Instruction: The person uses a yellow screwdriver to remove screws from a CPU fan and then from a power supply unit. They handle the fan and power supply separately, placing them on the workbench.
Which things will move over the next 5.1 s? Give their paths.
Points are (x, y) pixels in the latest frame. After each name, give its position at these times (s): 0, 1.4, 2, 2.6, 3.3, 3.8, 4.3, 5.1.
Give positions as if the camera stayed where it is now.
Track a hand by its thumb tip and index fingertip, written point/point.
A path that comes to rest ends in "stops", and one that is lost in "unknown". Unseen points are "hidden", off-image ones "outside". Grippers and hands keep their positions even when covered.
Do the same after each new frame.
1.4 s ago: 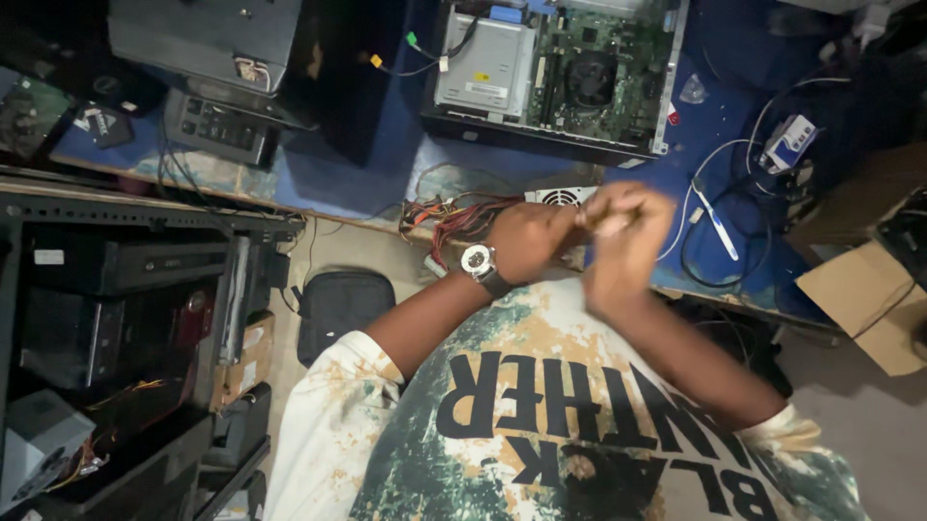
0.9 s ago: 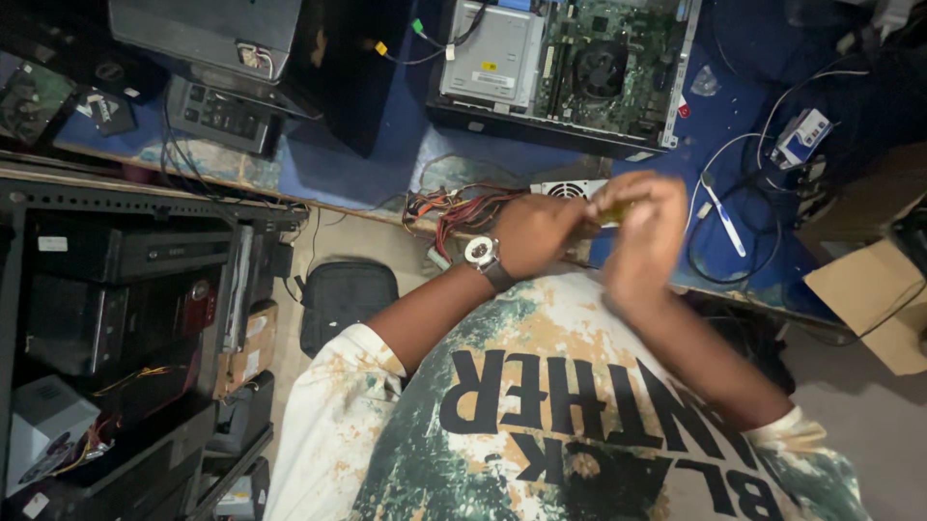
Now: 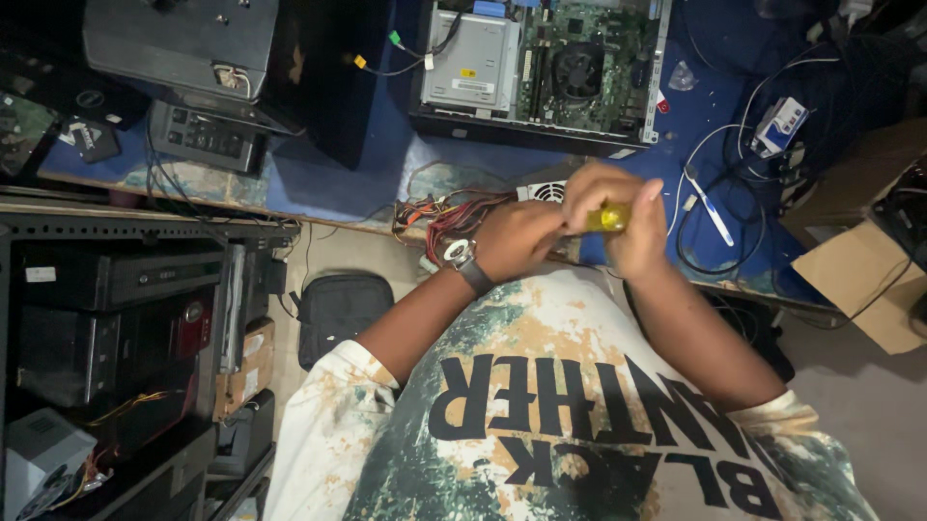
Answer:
yellow-handled screwdriver: (607, 219) (534, 194) (492, 180) (592, 174) (577, 169) (573, 168) hidden hidden
left hand: (563, 236)/(567, 225) (556, 214)/(547, 203) (544, 197)/(533, 187) (563, 197)/(562, 175) (550, 188)/(549, 170) (547, 187)/(545, 168) (555, 191)/(549, 180) (547, 204)/(552, 178)
right hand: (663, 188)/(589, 222) (634, 181)/(635, 176) (672, 185)/(681, 174) (609, 196)/(607, 134) (595, 180)/(586, 141) (594, 179)/(580, 144) (599, 162)/(585, 177) (586, 178)/(610, 186)

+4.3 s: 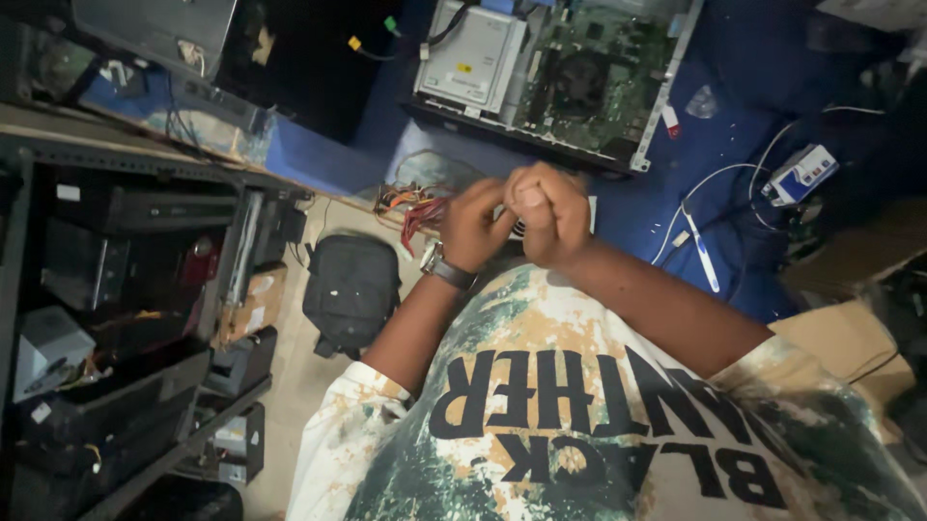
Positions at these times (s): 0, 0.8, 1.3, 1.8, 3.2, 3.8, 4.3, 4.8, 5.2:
yellow-handled screwdriver: hidden hidden (540, 203) (537, 198) (521, 189) (550, 188) (533, 183) (525, 187) (536, 186)
left hand: (517, 205)/(514, 192) (509, 216)/(519, 191) (522, 212)/(520, 197) (521, 202)/(521, 188) (522, 195)/(522, 182) (511, 198)/(532, 179) (518, 191)/(516, 173) (515, 197)/(525, 181) (518, 200)/(530, 184)
right hand: (528, 192)/(522, 202) (509, 206)/(548, 215) (501, 199)/(508, 195) (498, 188)/(504, 186) (499, 191)/(515, 187) (542, 206)/(558, 180) (501, 186)/(522, 160) (515, 198)/(517, 160) (515, 197)/(522, 160)

